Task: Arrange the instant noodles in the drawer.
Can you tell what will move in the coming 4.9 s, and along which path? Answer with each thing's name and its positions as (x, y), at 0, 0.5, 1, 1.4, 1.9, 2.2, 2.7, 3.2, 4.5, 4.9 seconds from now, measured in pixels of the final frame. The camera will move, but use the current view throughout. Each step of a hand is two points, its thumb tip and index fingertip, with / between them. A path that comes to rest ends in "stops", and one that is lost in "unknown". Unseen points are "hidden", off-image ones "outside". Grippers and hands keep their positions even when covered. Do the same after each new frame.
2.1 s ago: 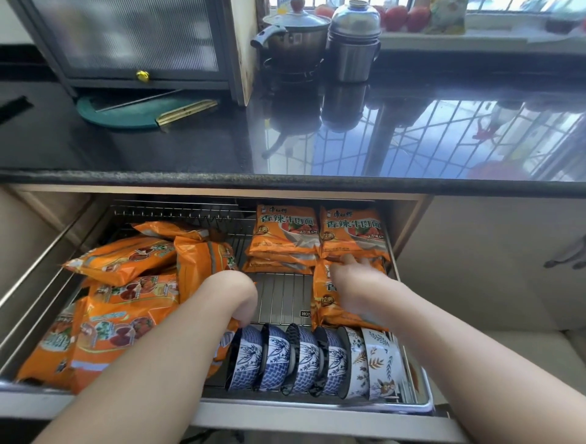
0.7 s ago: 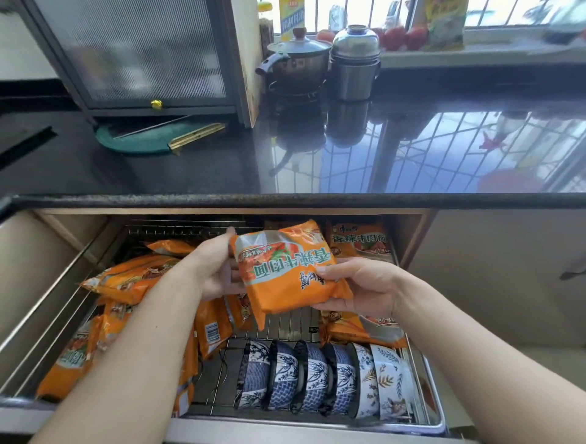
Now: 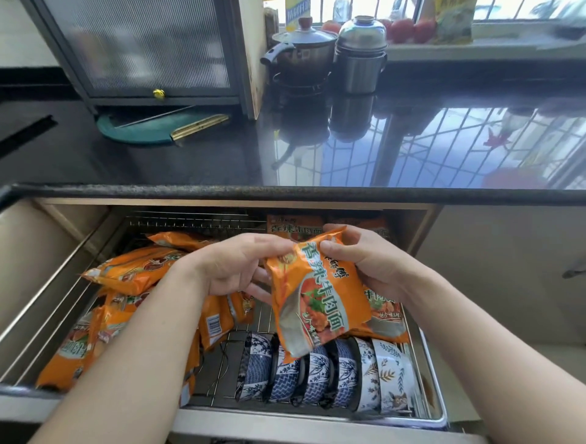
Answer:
orange instant noodle packet: (318, 293) (301, 304) (279, 312) (277, 307) (279, 303) (284, 313) (284, 313) (284, 313) hidden hidden
orange instant noodle packet: (220, 311) (220, 311) (220, 311) (221, 301) (217, 296) (243, 264) (314, 241) (306, 268) (287, 293) (275, 296)
left hand: (294, 246)/(301, 251) (299, 279)/(294, 284) (237, 244)/(229, 252) (224, 262)/(211, 244) (207, 266)/(206, 257) (231, 238)/(237, 238) (323, 251)/(324, 253) (292, 232)/(296, 247) (258, 290)/(257, 281) (200, 263)/(200, 278)
right hand: (318, 251)/(322, 234) (292, 261)/(308, 225) (281, 337)/(273, 278) (290, 326)/(267, 288) (283, 316)/(273, 293) (311, 242)/(307, 257) (319, 221)/(298, 244) (328, 246)/(324, 252) (300, 320)/(287, 278) (282, 307)/(288, 285)

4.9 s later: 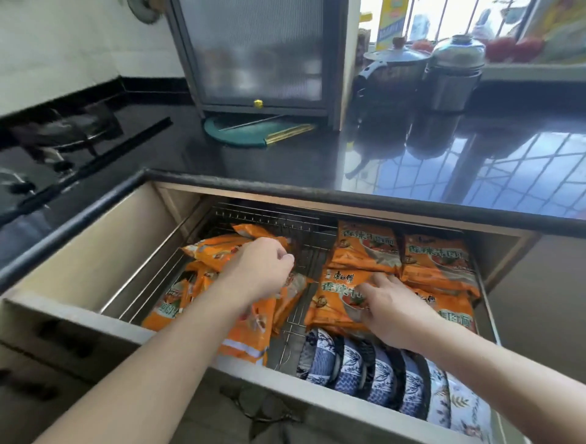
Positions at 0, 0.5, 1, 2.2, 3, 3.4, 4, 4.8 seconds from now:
orange instant noodle packet: (259, 233) (263, 236) (276, 233) (396, 286) (437, 316) (437, 318) (431, 317) hidden
left hand: (287, 253)/(283, 267) (196, 267)/(195, 280) (187, 264)/(191, 279) (446, 312)/(450, 307) (336, 313)/(327, 312) (337, 311)/(330, 318) (337, 309)/(333, 313) (203, 274)/(203, 287)
right hand: (353, 308)/(358, 289) (281, 254)/(286, 228) (295, 228)/(284, 227) (433, 375)/(438, 245) (446, 329)/(421, 287) (413, 330)/(408, 282) (401, 330)/(396, 288) (240, 274)/(218, 240)

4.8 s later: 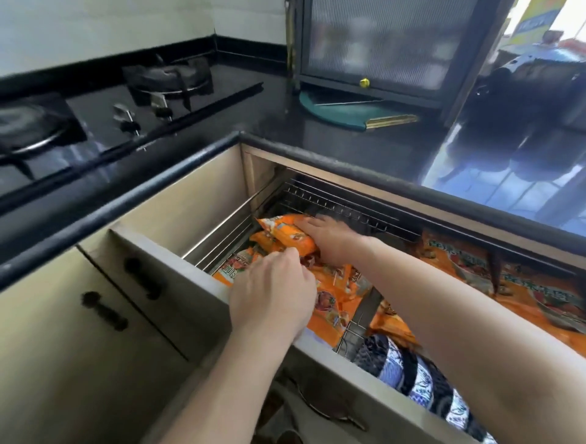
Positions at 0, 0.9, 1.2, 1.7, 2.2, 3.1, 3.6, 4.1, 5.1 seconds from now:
orange instant noodle packet: (293, 234) (509, 344) (447, 307) (425, 309) (427, 311) (421, 328) stops
orange instant noodle packet: hidden (307, 237) (307, 237) (307, 237) (307, 237) (307, 237) (304, 238) (377, 242) (567, 327)
left hand: (302, 253)/(298, 267) (514, 302)/(469, 293) (448, 290)/(429, 296) (421, 304)/(392, 292) (428, 283)/(402, 271) (271, 233)/(272, 235) (274, 248)/(262, 240) (292, 215)/(290, 195) (553, 321)/(567, 341)
right hand: (311, 259)/(295, 219) (522, 301)/(501, 294) (568, 288)/(544, 283) (566, 313)/(548, 306) (441, 347)/(447, 284) (393, 292)/(381, 290) (329, 245)/(336, 253) (417, 239)/(405, 236) (584, 322)/(542, 313)

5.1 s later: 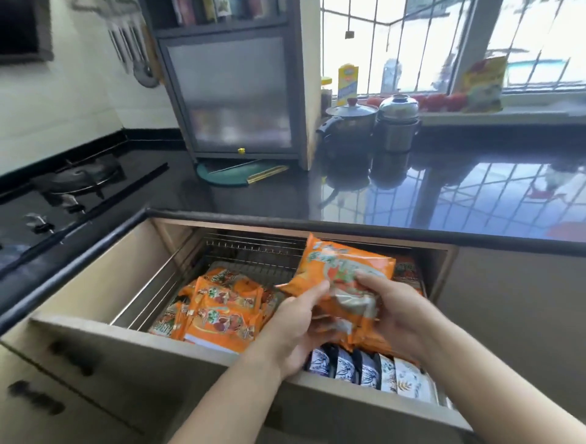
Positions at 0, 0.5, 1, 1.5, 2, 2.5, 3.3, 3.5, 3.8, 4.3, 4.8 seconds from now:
orange instant noodle packet: (341, 284) (265, 267) (263, 250) (267, 249) (244, 259) (244, 263) (237, 259) (240, 258) (233, 257) (216, 256) (216, 256)
orange instant noodle packet: (229, 279) (229, 279) (229, 279) (229, 279) (229, 279) (229, 279) (229, 279) (229, 279) (229, 279) (211, 286) (208, 279)
orange instant noodle packet: (227, 296) (227, 296) (243, 309) (242, 322) (247, 331) (241, 318) (243, 320) (244, 319) (238, 313) (234, 305) (234, 305)
left hand: (327, 283)/(343, 292) (196, 316)/(187, 327) (262, 282)/(260, 283) (266, 296)/(267, 285) (267, 311)/(262, 322) (258, 299)/(244, 300) (256, 310)/(245, 319) (257, 307)/(244, 313) (257, 299)/(240, 304) (190, 287)/(193, 293) (197, 270)/(194, 271)
right hand: (353, 278)/(344, 280) (283, 266)/(286, 271) (289, 249)/(295, 254) (294, 249)/(299, 253) (267, 268)/(267, 270) (266, 271)/(276, 281) (256, 283)/(262, 269) (251, 296)/(245, 290) (253, 295)/(249, 293) (221, 279)/(223, 271) (205, 270)/(208, 270)

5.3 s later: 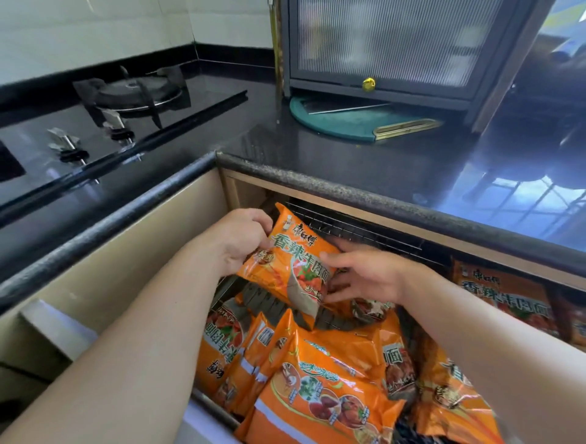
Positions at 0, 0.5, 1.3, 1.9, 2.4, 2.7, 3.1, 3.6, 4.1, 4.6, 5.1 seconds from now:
orange instant noodle packet: (293, 261) (287, 262) (300, 265) (308, 278) (308, 278) hidden hidden hidden hidden hidden hidden
orange instant noodle packet: (320, 403) (320, 403) (320, 403) (324, 425) (433, 313) (354, 287) (338, 272) (284, 255) (282, 269) (293, 297) (293, 297)
orange instant noodle packet: (339, 350) (339, 350) (339, 350) (339, 350) (339, 350) (339, 350) (339, 350) (339, 350) (339, 350) (303, 401) (373, 328)
left hand: (264, 248)/(274, 235) (246, 224)/(250, 215) (288, 251)/(284, 249) (311, 250)/(322, 254) (424, 339)/(438, 267) (343, 275)/(341, 263) (318, 261)/(315, 260) (258, 240)/(248, 234) (267, 250)/(257, 246) (306, 301)/(300, 301) (332, 234)/(338, 236)
right hand: (315, 264)/(321, 239) (296, 257)/(313, 239) (318, 274)/(316, 259) (338, 435)/(347, 406) (432, 288)/(420, 290) (441, 269)/(423, 276) (357, 262)/(354, 269) (293, 256)/(299, 262) (311, 265)/(319, 270) (313, 409)/(323, 352) (378, 306)/(385, 307)

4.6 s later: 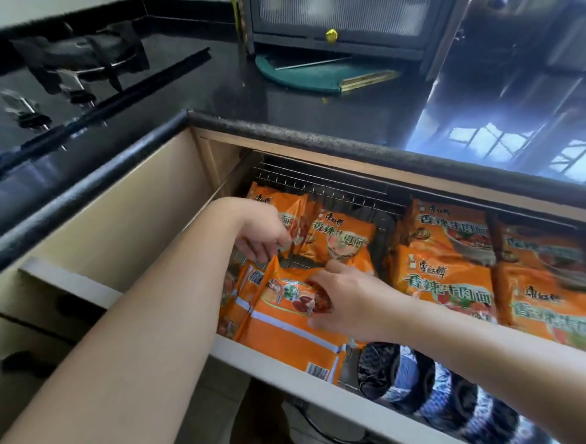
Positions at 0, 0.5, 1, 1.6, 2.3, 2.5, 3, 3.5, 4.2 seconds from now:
orange instant noodle packet: (293, 320) (347, 254) (319, 219) (296, 209) (310, 213) (315, 212) (332, 231) (335, 235) (337, 238)
orange instant noodle packet: (244, 298) (244, 298) (244, 298) (244, 298) (244, 298) (244, 298) (244, 298) (244, 298) (281, 328)
orange instant noodle packet: hidden (347, 308) (347, 308) (329, 309) (326, 323) (328, 317) stops
orange instant noodle packet: (368, 290) (368, 290) (368, 290) (373, 299) (384, 345) (386, 339) stops
left hand: (288, 242)/(283, 245) (306, 179)/(312, 181) (320, 215)/(317, 190) (299, 197)/(289, 176) (309, 206)/(297, 192) (307, 206)/(304, 200) (284, 225)/(278, 216) (298, 245)/(305, 237) (285, 328)/(288, 296)
right hand: (302, 322)/(306, 282) (350, 233)/(356, 236) (362, 195)/(359, 216) (304, 292)/(327, 264) (314, 295)/(341, 294) (358, 194)/(373, 211) (342, 234)/(350, 231) (327, 250)/(334, 246) (333, 297)/(337, 265)

